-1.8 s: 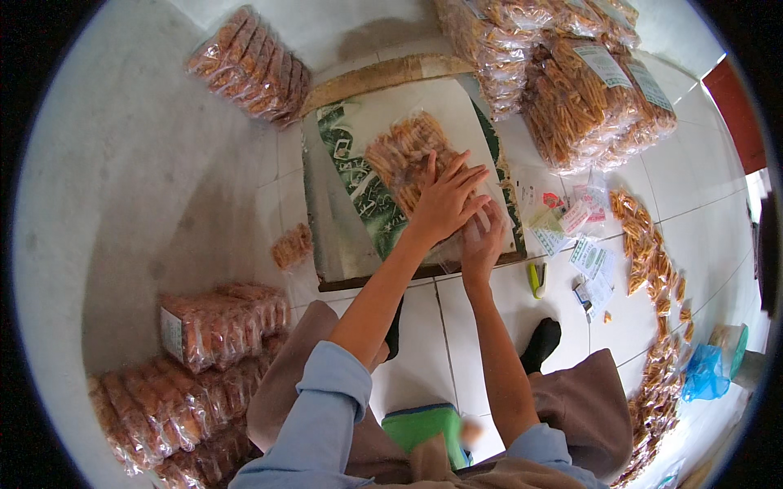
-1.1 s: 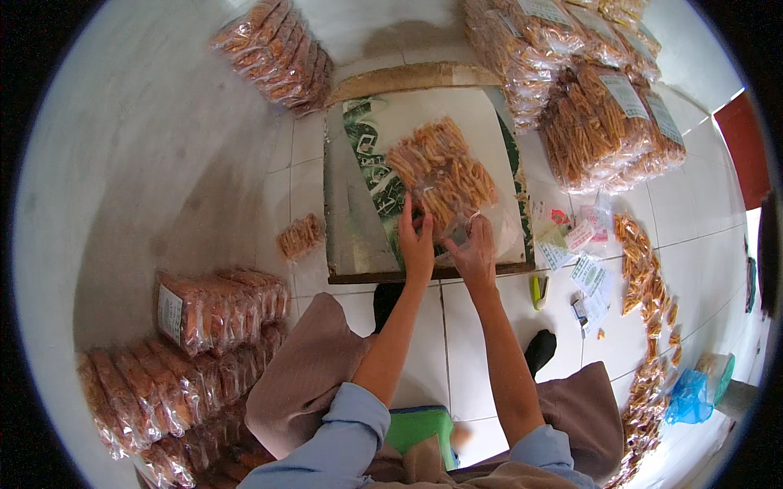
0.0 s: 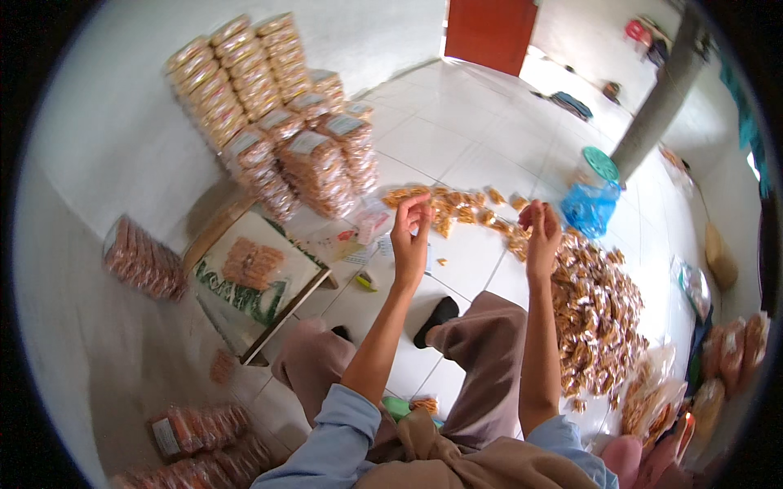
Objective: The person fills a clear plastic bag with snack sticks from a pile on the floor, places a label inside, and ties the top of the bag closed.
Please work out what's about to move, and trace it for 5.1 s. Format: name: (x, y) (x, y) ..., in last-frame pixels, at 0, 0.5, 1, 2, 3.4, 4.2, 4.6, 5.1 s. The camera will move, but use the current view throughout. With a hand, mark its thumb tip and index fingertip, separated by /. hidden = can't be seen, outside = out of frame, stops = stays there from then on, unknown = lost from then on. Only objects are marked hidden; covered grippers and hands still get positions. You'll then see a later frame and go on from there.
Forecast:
small packet of snack sticks: hidden hidden hidden (458, 175) (301, 289) (286, 303) stops
left hand: (430, 209)/(426, 198) (521, 264)/(519, 259) (529, 294)/(528, 283) (454, 195)/(439, 194) (286, 293)/(267, 291) (263, 298)/(263, 298) (263, 303)/(265, 301) (267, 305)/(268, 305)
right hand: (538, 202)/(524, 211) (567, 295)/(565, 290) (532, 299)/(538, 284) (467, 192)/(459, 181) (309, 293)/(302, 282) (298, 303)/(286, 296) (288, 310)/(272, 297) (284, 312)/(274, 293)

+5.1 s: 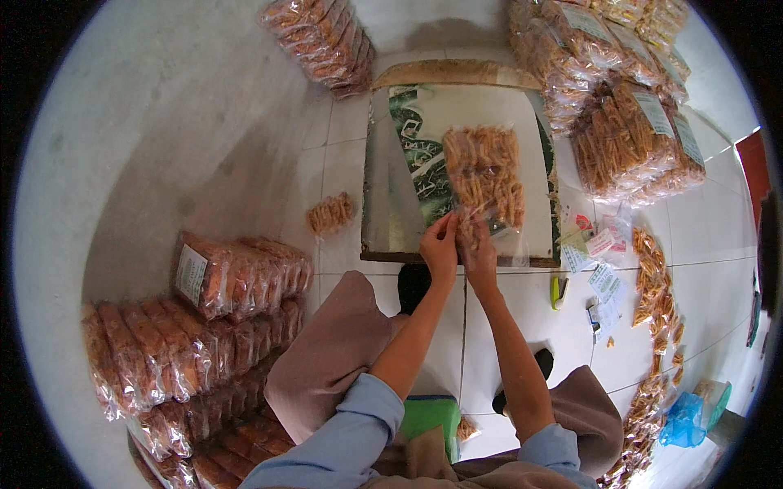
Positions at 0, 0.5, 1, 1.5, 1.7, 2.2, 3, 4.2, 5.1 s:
large clear bag of snack sticks: (485, 178) (478, 178) (481, 180) (471, 181) (470, 182) (468, 181) (466, 178) (463, 176) (467, 207)
small packet of snack sticks: (470, 226) (465, 217) (471, 216) (458, 208) (456, 206) (457, 202) (455, 200) hidden hidden
left hand: (453, 215)/(451, 212) (451, 220)/(447, 207) (454, 226)/(448, 207) (459, 232)/(440, 205) (457, 230)/(432, 201) (455, 231)/(430, 198) (450, 237)/(434, 203) (498, 194)/(499, 166) (492, 180)/(486, 155)
right hand: (463, 240)/(473, 209) (456, 239)/(459, 204) (461, 242)/(459, 219) (462, 230)/(468, 219) (465, 236)/(467, 227) (468, 245)/(459, 221) (473, 249)/(457, 226) (488, 253)/(492, 216) (493, 260)/(507, 238)

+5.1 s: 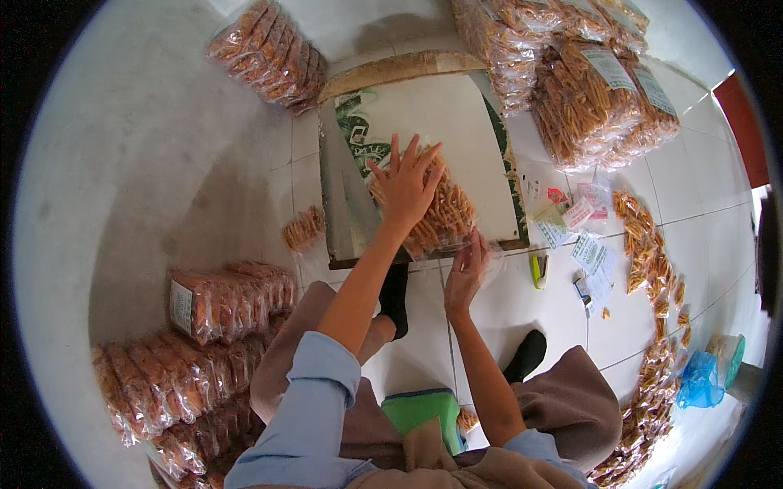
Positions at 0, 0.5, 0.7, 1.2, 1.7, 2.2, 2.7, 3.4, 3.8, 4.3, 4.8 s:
large clear bag of snack sticks: (423, 204) (419, 197) (424, 195) (418, 186) (419, 180) (423, 179) stops
green and white paper label: (554, 233) (554, 233) (554, 233) (554, 233) (554, 233) (554, 233) (545, 236) (562, 245) (576, 260) (531, 254) (474, 260)
left hand: (446, 173)/(438, 148) (458, 183)/(450, 152) (455, 189)/(451, 161) (453, 189)/(450, 160) (458, 195)/(457, 167) (540, 217)/(542, 206) (539, 235)/(538, 221) (552, 237)/(544, 236) (569, 251)/(554, 238) (465, 258)/(453, 237) (426, 219)/(420, 188)
right hand: (462, 252)/(472, 227) (465, 253)/(473, 226) (458, 253)/(462, 227) (444, 257)/(438, 226) (451, 251)/(457, 210) (551, 277)/(555, 263) (551, 245)/(559, 244) (570, 252)/(572, 259) (594, 272)/(593, 273) (531, 273)/(535, 260) (483, 275)/(480, 267)

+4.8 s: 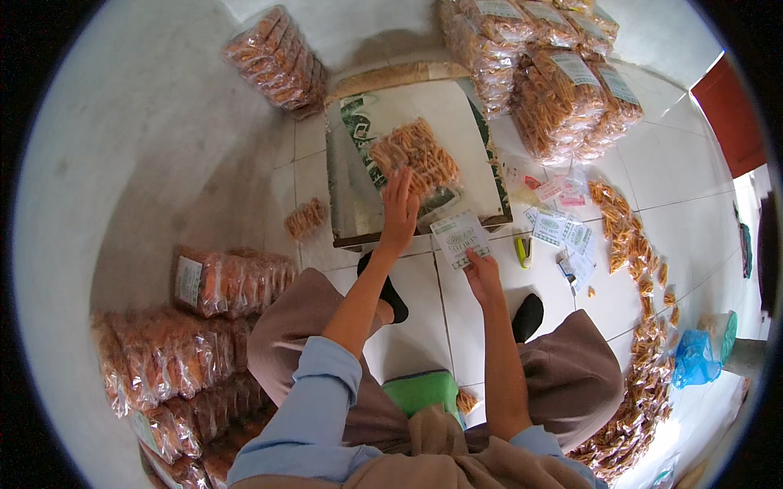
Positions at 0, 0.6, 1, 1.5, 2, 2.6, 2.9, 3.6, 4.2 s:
green and white paper label: (460, 238) (447, 212) (446, 202) (443, 199) (433, 187) stops
right hand: (469, 249)/(466, 244) (456, 220)/(448, 207) (446, 210)/(441, 198) (454, 208)/(451, 202) (445, 200)/(442, 196) (457, 234)/(452, 210) (449, 229)/(440, 206) (435, 211)/(419, 187) (435, 209)/(414, 186)

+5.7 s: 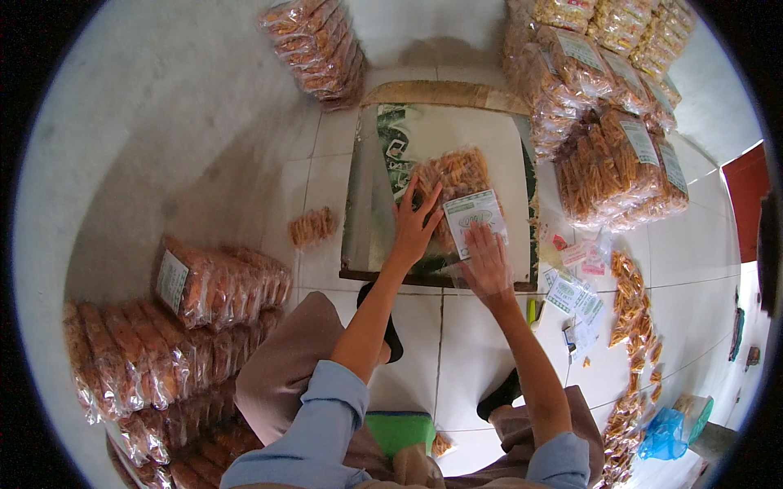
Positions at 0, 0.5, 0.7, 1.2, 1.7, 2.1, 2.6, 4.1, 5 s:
left hand: (443, 210)/(443, 186) (470, 216)/(465, 179) (474, 220)/(462, 175) (473, 228)/(458, 175) unknown
right hand: (463, 261)/(470, 229) (494, 238)/(496, 234) (491, 234)/(496, 228) (478, 232)/(490, 202) (473, 230)/(478, 198) (497, 245)/(493, 228) (482, 263)/(488, 252) (447, 249)/(454, 215) (455, 265)/(463, 229)

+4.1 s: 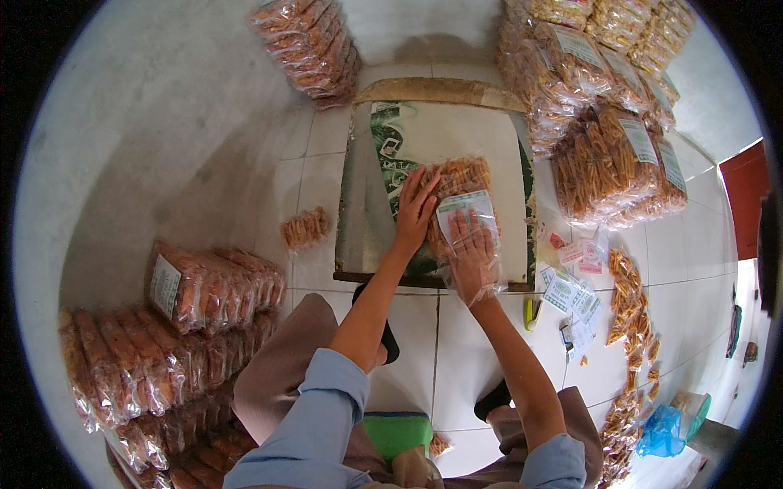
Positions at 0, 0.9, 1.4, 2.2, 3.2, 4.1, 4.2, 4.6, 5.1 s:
green and white paper label: (467, 220) (467, 214) (468, 205) stops
small packet of snack sticks: hidden hidden hidden hidden (612, 416) (599, 417) (611, 418) (662, 404) (640, 352)
left hand: (434, 196)/(439, 176) (451, 205)/(439, 174) (468, 215)/(464, 186) (611, 305)/(619, 289) (609, 398)/(609, 393) (602, 410)/(601, 408) (615, 413)/(615, 410) (657, 423)/(666, 400) (641, 358)/(642, 339)
right hand: (445, 249)/(452, 215) (453, 265)/(461, 229) (526, 268)/(530, 250) (636, 336)/(637, 320) (592, 422)/(599, 416) (602, 421)/(613, 427) (614, 423)/(620, 424) (661, 417)/(661, 409) (649, 369)/(642, 360)

